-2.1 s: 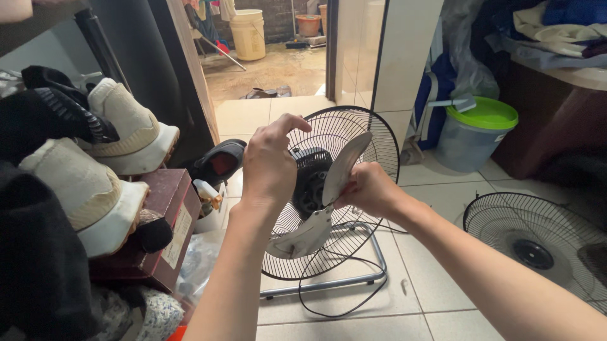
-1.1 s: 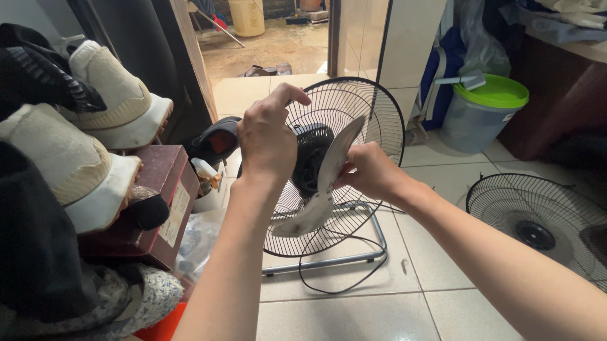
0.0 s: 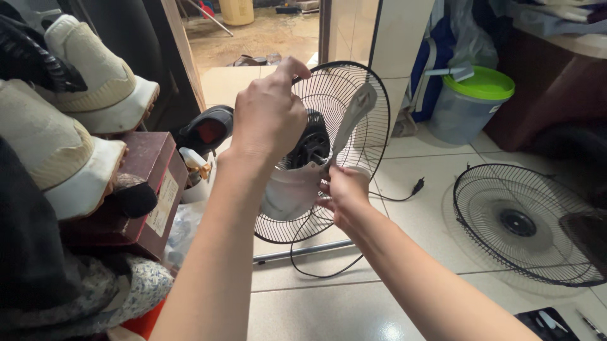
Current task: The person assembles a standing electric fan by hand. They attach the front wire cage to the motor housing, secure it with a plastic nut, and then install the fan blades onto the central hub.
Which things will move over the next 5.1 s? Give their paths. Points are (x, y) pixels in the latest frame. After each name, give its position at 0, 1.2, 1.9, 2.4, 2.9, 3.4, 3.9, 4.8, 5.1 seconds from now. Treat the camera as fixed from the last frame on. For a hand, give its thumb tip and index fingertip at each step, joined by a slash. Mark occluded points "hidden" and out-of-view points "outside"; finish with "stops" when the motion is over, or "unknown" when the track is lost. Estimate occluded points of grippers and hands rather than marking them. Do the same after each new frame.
left hand: (288, 96)/(300, 75) (313, 87)/(306, 75) (316, 93)/(305, 77) (314, 88)/(305, 74) (313, 87)/(300, 71) (311, 84)/(301, 71) (308, 81)/(300, 72) (310, 85)/(302, 75) (312, 98)/(303, 77)
right hand: (330, 161)/(323, 168) (340, 160)/(362, 160) (328, 163)/(313, 152) (346, 195)/(335, 181) (351, 167)/(338, 144) (332, 177)/(312, 159) (329, 192)/(313, 170) (336, 159)/(321, 153) (331, 172)/(327, 173)

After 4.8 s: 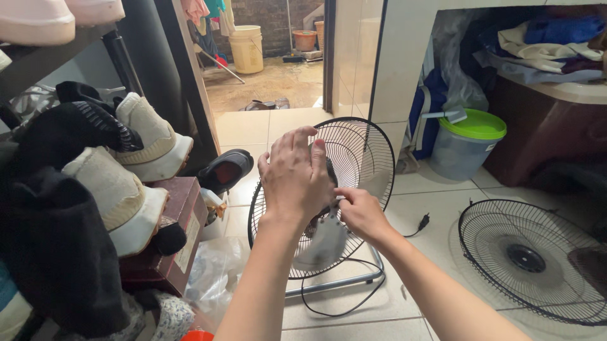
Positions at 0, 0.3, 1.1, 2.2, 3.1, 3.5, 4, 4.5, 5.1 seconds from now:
grey three-blade fan propeller: (332, 207) (334, 205) (328, 206) (347, 221) (352, 222) (353, 215) (357, 217) (352, 213) (348, 211)
black electric fan with rear cage and metal stand: (321, 201) (322, 201) (315, 201) (368, 212) (377, 206) stops
left hand: (319, 141)/(312, 131) (321, 151)/(313, 133) (277, 153)/(289, 135) (335, 208)/(316, 208) (334, 226)/(334, 224) (337, 219)/(343, 211) (343, 220)/(279, 222) (341, 217)/(337, 213) (337, 220)/(334, 217)
right hand: (343, 201)/(330, 194) (339, 213)/(336, 213) (337, 199)/(344, 163) (431, 177)/(421, 149) (410, 226)/(388, 218) (390, 201)/(381, 188) (386, 202)/(376, 166) (380, 220)/(365, 212) (385, 185)/(359, 162)

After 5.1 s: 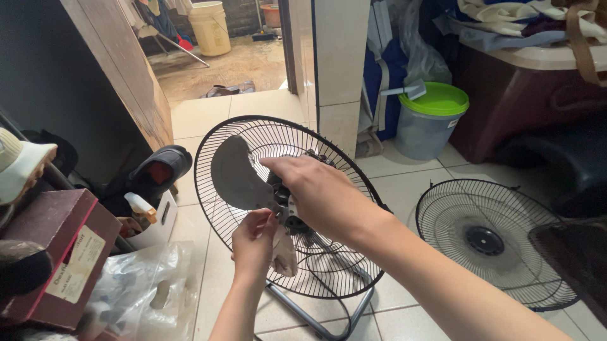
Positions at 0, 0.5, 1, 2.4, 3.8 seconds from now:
grey three-blade fan propeller: (275, 210) (284, 211) (286, 210) (283, 207) (290, 211)
left hand: (274, 218)/(272, 214) (270, 216)/(272, 211) (283, 213)/(276, 209) (286, 211)/(279, 213) (286, 222)/(276, 206)
right hand: (302, 181)/(268, 156) (316, 213)/(313, 208) (319, 245)/(317, 242) (424, 173)/(416, 163) (336, 216)/(321, 209)

